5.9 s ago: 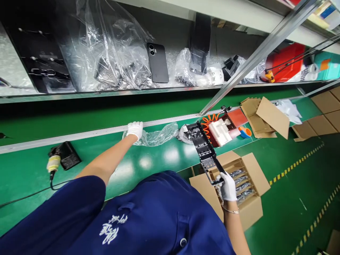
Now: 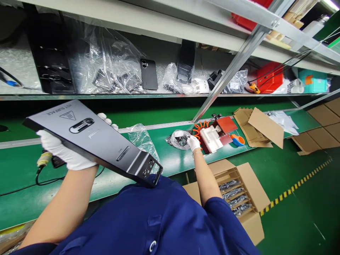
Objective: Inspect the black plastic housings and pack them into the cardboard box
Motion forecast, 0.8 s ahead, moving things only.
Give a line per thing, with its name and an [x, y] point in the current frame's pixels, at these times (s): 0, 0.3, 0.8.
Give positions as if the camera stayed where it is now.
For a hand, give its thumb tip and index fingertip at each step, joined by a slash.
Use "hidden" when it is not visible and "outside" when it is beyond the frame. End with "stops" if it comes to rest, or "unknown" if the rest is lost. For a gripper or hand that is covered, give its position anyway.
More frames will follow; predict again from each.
long black plastic housing: hidden [124, 147] [138, 150]
small black plastic insert: hidden [160, 130] [125, 118]

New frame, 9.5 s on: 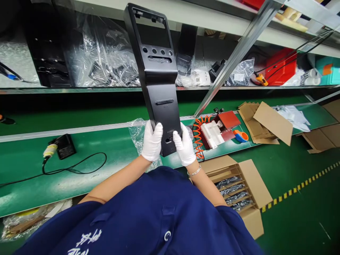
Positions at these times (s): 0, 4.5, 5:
long black plastic housing: [159, 84] [199, 144] [178, 146]
left hand: [160, 122]/[162, 119] [148, 129]/[157, 133] [134, 132]/[134, 134]

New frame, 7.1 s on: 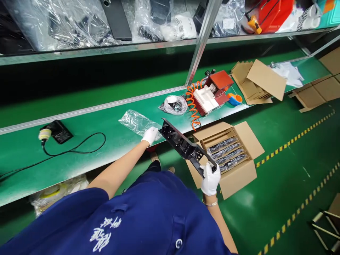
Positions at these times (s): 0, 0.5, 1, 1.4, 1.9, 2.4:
long black plastic housing: [186, 148] [189, 157] [186, 160] [183, 160] [179, 155] [176, 144]
clear plastic sleeve bag: [138, 123] [140, 128] [138, 129] [137, 129] [146, 136] [168, 138]
left hand: [159, 131]/[159, 132] [159, 138]/[159, 138] [162, 137]/[159, 136] [158, 138]/[158, 142] [168, 149]/[167, 152] [179, 160]/[177, 163]
right hand: [207, 162]/[208, 164] [207, 168]/[207, 168] [203, 171]/[203, 172] [200, 168]/[201, 170] [196, 160]/[197, 163] [190, 154]/[194, 159]

